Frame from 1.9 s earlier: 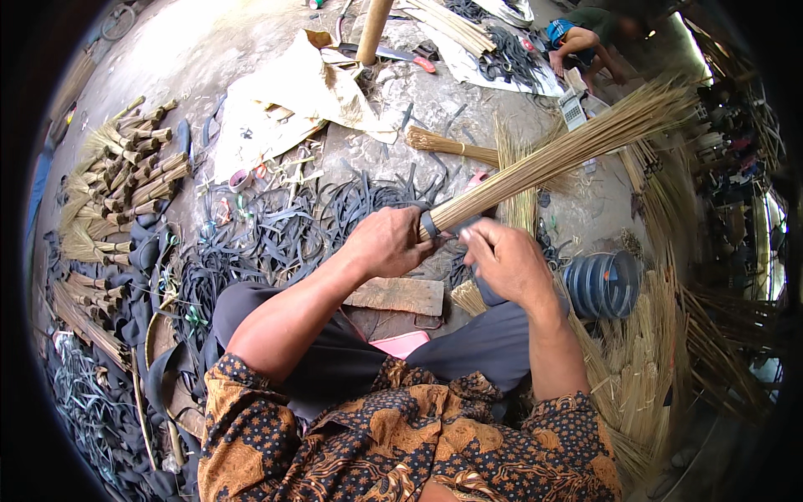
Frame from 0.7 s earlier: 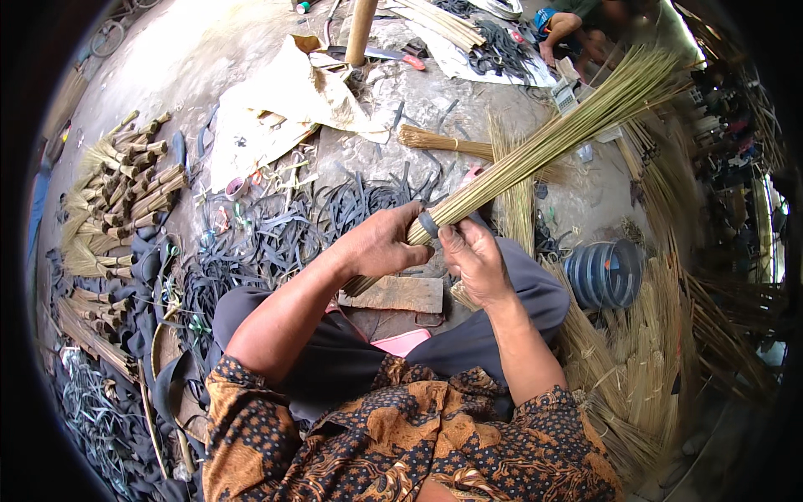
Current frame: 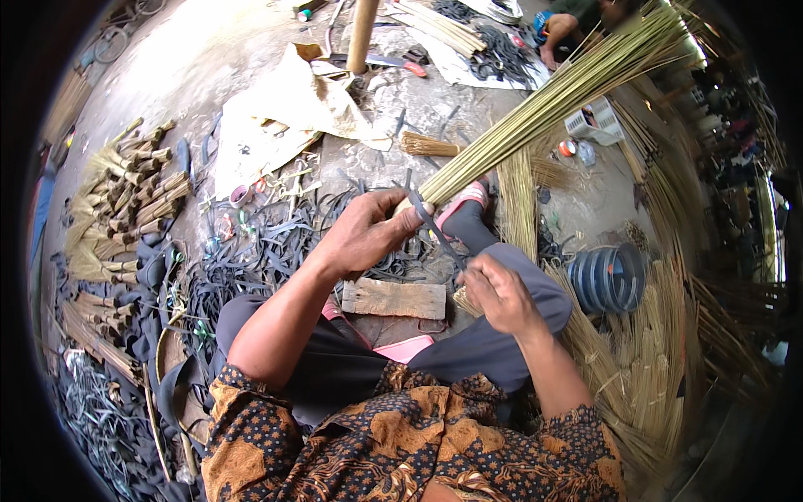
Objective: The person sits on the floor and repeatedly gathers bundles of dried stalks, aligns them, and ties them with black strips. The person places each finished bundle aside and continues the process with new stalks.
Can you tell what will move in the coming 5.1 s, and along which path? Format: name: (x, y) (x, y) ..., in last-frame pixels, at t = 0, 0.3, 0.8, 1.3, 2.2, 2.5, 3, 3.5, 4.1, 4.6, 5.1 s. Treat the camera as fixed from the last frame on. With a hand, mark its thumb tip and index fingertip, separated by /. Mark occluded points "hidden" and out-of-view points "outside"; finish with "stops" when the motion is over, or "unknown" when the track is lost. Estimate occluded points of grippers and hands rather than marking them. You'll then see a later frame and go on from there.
bundle of dried stalks: (508, 136) (532, 176) (509, 186) (471, 140) (451, 110) (432, 101) (387, 151) (298, 164) (128, 151) hidden hidden
black rubber strip: (424, 216) (435, 242) (423, 221) (441, 189) (408, 184) (424, 192) (428, 283) (284, 228) (183, 185) hidden hidden
left hand: (429, 215)/(423, 225) (445, 249)/(450, 248) (427, 240)/(409, 224) (446, 198)/(446, 197) (414, 191)/(416, 180) (415, 178)/(411, 156) (443, 175)/(433, 186) (385, 252)/(377, 270) (190, 188)/(185, 192) (175, 182)/(185, 183) (220, 219)/(219, 224)
right hand: (466, 274)/(464, 281) (467, 237)/(458, 229) (440, 209)/(448, 203) (457, 208)/(463, 212) (437, 192)/(443, 179) (390, 247)/(400, 230) (421, 331)/(409, 319) (446, 278)/(440, 272) (449, 285)/(448, 279) (512, 264)/(508, 254) (517, 278)/(538, 288)

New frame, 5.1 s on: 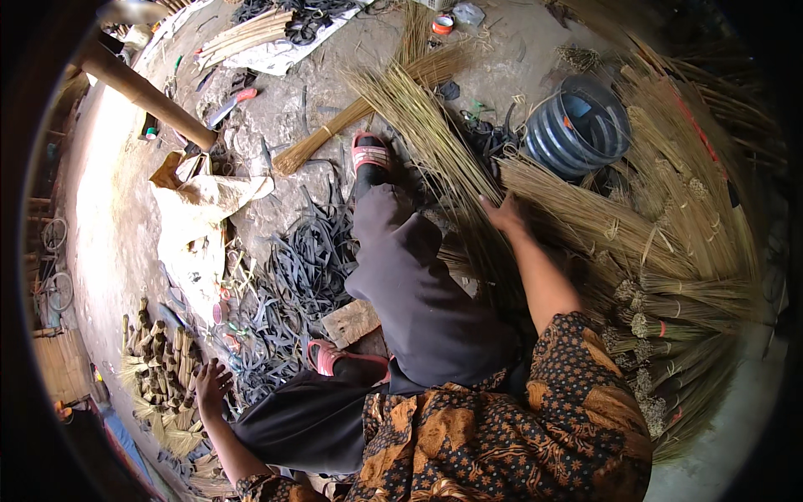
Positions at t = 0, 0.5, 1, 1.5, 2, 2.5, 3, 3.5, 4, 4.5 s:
bundle of dried stalks: (445, 157) (444, 161) (445, 149) (312, 126) (153, 364) (215, 379) (227, 241) (285, 222) (279, 179) (296, 187)
left hand: (208, 359)/(215, 358) (212, 361)/(220, 361) (214, 360)/(222, 359) (207, 267)/(206, 223) (186, 381)/(212, 387) (297, 328)/(303, 342) (331, 325)/(304, 296) (368, 328)/(363, 331) (356, 309)/(346, 307) (359, 304)/(356, 310)
right hand: (479, 196)/(511, 186) (458, 212)/(485, 190) (471, 197)/(479, 191) (386, 164)/(391, 144) (277, 367)/(269, 356) (318, 341)/(322, 325) (314, 304)/(319, 298) (270, 314)/(260, 302) (267, 289)/(269, 284) (266, 277)/(265, 254)

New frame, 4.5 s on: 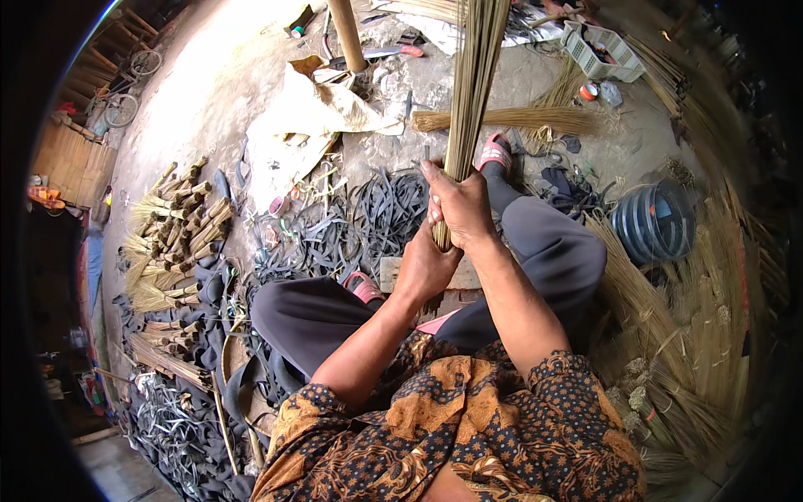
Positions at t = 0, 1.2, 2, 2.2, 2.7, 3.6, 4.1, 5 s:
bundle of dried stalks: (465, 132) (346, 124) (319, 140) (325, 134) (377, 112) (418, 121) (488, 180) (439, 137)
black rubber strip: hidden hidden (436, 236) (442, 217) (458, 186) (379, 179) (430, 234) (397, 193)
left hand: (463, 245)/(455, 249) (364, 158)/(352, 159) (339, 173)/(326, 172) (341, 169)/(327, 168) (365, 178)/(350, 176) (378, 192)/(366, 181) (431, 279)/(425, 271) (392, 195)/(386, 192)
right hand: (424, 170)/(421, 158) (449, 180)/(447, 189) (438, 238)/(444, 237) (447, 222)/(454, 225) (457, 174)/(454, 168) (381, 187)/(385, 167) (431, 215)/(428, 206) (403, 200)/(399, 210)

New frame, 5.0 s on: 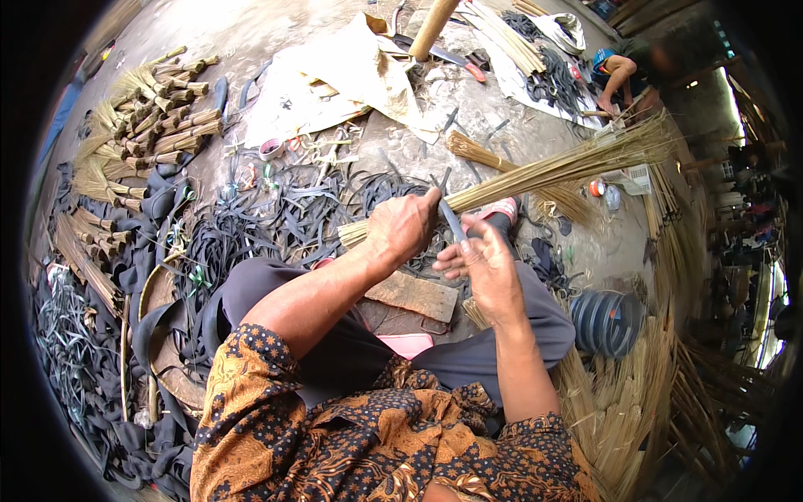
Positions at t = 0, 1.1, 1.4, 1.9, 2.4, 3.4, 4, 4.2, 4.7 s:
bundle of dried stalks: (508, 184) (522, 209) (504, 204) (563, 185) (595, 188) (550, 202) (594, 235) (579, 202) (578, 189)
black rubber strip: (449, 216) (450, 228) (448, 218) (443, 235) (452, 236) (469, 226) (486, 273) (475, 245) (461, 231)
left hand: (434, 211)/(429, 205) (442, 245)/(429, 232) (432, 225)/(431, 216) (439, 251)/(431, 234) (449, 255)/(450, 234) (459, 236)/(440, 220) (502, 277)/(494, 293) (484, 260)/(476, 249) (456, 248)/(450, 224)
right hand: (468, 232)/(452, 236) (460, 222)/(463, 223) (461, 211)/(450, 219) (461, 258)/(458, 256) (464, 244)/(453, 231) (480, 256)/(473, 278) (505, 255)/(499, 248) (503, 253)/(502, 242) (475, 231)/(482, 227)

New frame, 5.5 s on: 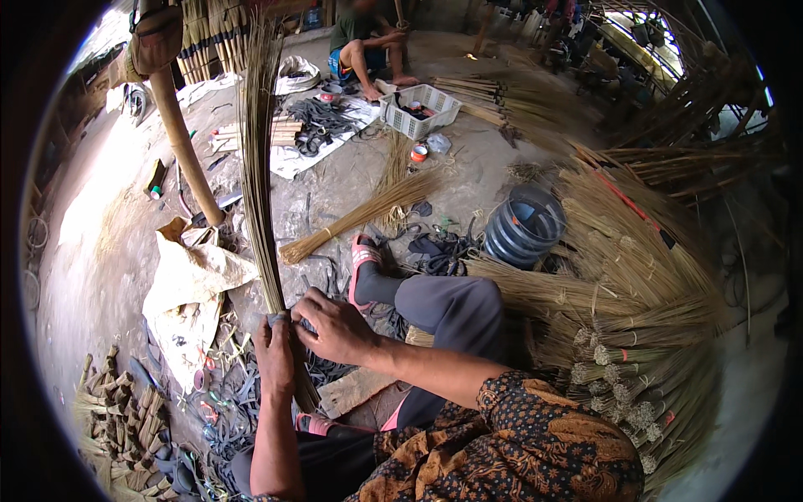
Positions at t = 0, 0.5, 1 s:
bundle of dried stalks: (258, 220) (267, 225) (248, 239)
left hand: (281, 316)/(287, 317) (287, 321)/(293, 324) (299, 314)/(284, 303)
right hand: (300, 326)/(304, 315) (301, 324)/(303, 307) (315, 346)/(301, 314)

